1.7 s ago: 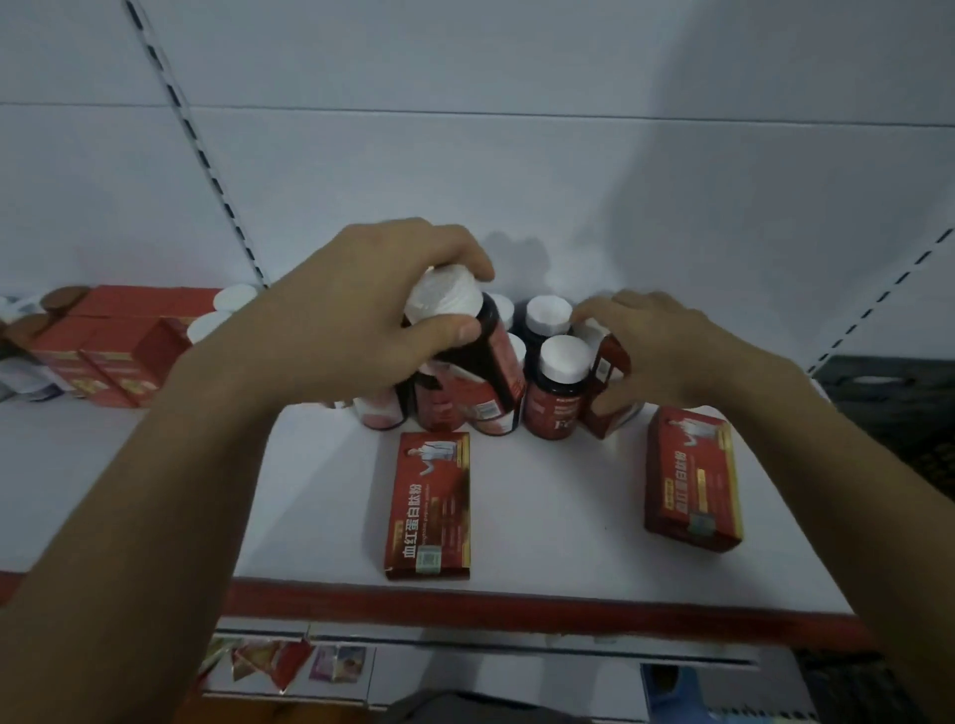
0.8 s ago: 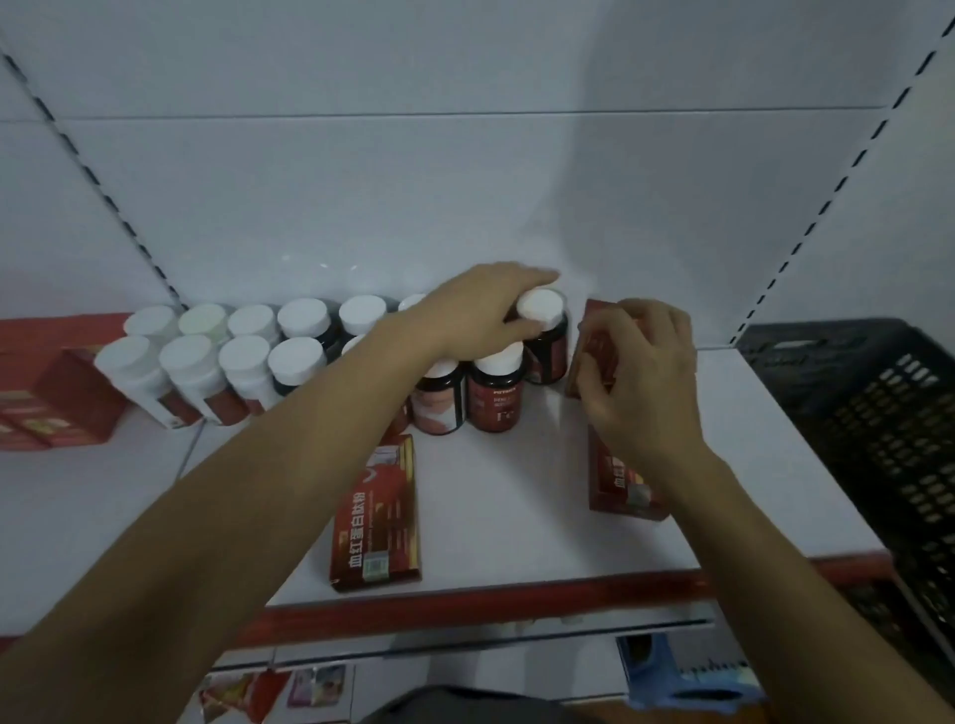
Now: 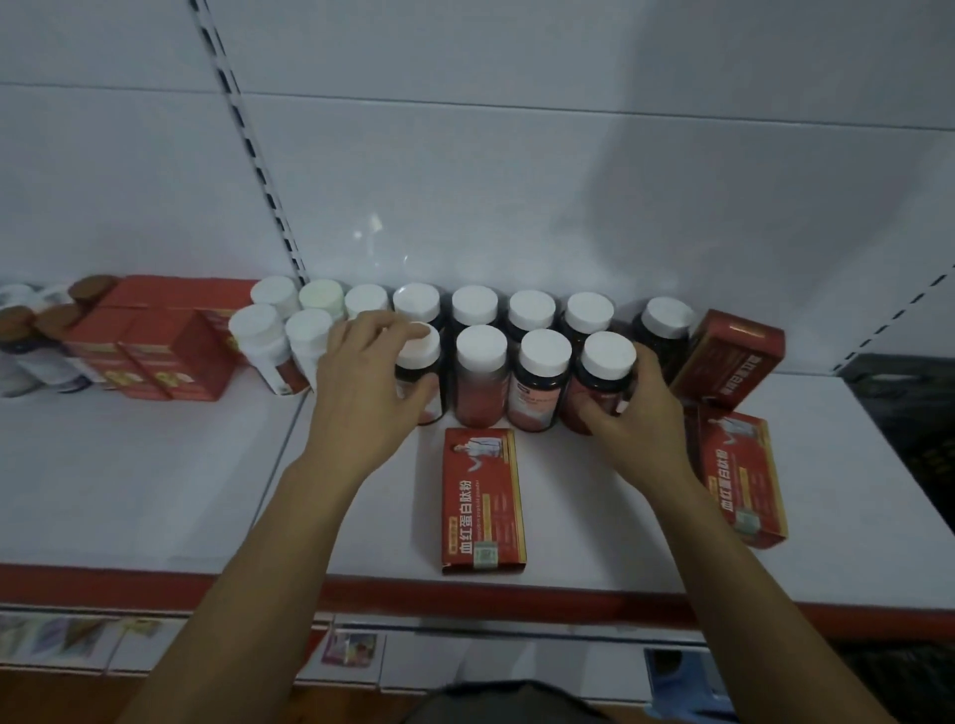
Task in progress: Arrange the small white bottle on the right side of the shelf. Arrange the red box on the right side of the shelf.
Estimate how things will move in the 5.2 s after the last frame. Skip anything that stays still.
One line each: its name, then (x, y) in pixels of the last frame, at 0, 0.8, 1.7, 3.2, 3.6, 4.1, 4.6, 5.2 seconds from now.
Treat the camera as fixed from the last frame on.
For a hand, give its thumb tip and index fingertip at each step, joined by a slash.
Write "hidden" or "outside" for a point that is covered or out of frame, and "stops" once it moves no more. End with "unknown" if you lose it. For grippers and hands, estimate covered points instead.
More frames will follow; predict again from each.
red supplement box: (482, 500) (482, 500) (482, 500) (657, 464) (714, 455) (828, 403) (861, 411) outside
red supplement box: (728, 360) (728, 360) (728, 360) (728, 360) (727, 355) (824, 322) (830, 315) (845, 366)
left hand: (427, 379)/(419, 334) (278, 366)/(248, 321) (302, 383)/(274, 349) (659, 480)/(660, 424) (673, 491)/(679, 430) (764, 432)/(721, 363) (785, 395)/(728, 342) (881, 366)/(820, 301)
right hand: (574, 394)/(614, 337) (563, 395)/(607, 335) (357, 355)/(367, 301) (768, 425)/(792, 399) (739, 391)/(776, 335) (838, 327)/(804, 317) (868, 329)/(871, 294) (856, 313)/(838, 307)

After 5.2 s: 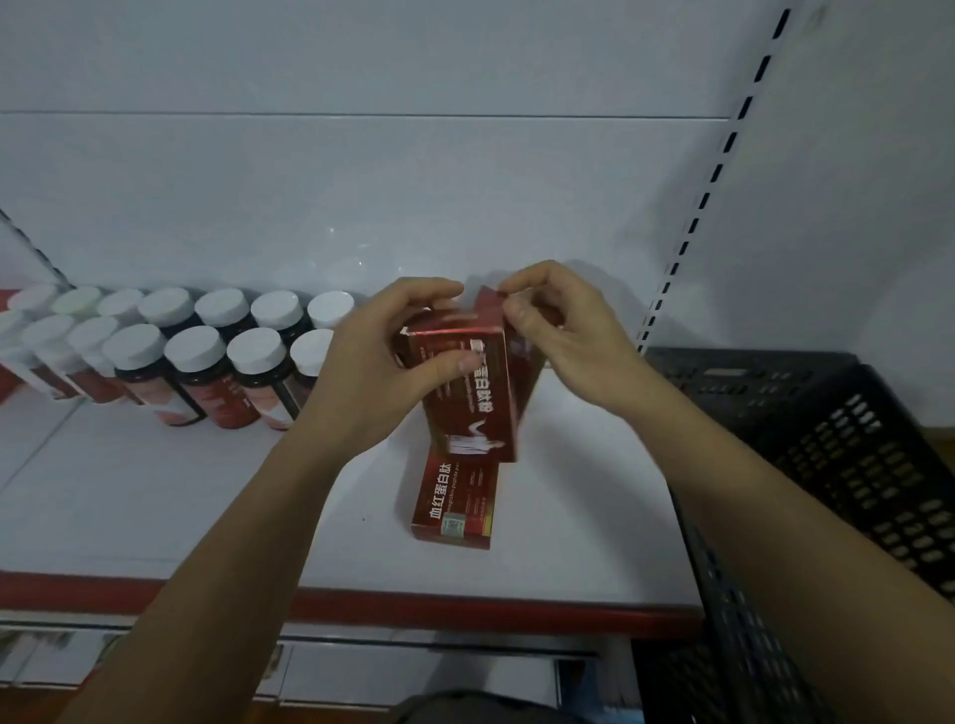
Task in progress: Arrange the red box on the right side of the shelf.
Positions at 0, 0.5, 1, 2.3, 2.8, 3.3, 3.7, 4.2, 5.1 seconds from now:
red supplement box: (466, 385) (453, 371) (467, 354) (449, 321) stops
red supplement box: (519, 355) (495, 311) (492, 292) (464, 293) stops
red supplement box: (457, 494) (457, 494) (461, 475) (496, 398) (491, 391) (470, 378) (460, 379) (449, 378) (450, 379)
left hand: (472, 350)/(448, 289) (448, 317)/(421, 266) (479, 443)/(452, 400) (393, 379)/(394, 353) (474, 403)/(462, 357) (466, 411)/(446, 358) (446, 417)/(439, 358) (431, 422)/(415, 362) (418, 418)/(426, 380)
right hand: (508, 301)/(510, 296) (450, 363)/(453, 283) (473, 367)/(504, 292) (532, 409)/(528, 390) (521, 404)/(550, 355) (458, 414)/(483, 332) (456, 416)/(469, 340) (444, 418)/(453, 355) (444, 415)/(474, 371)

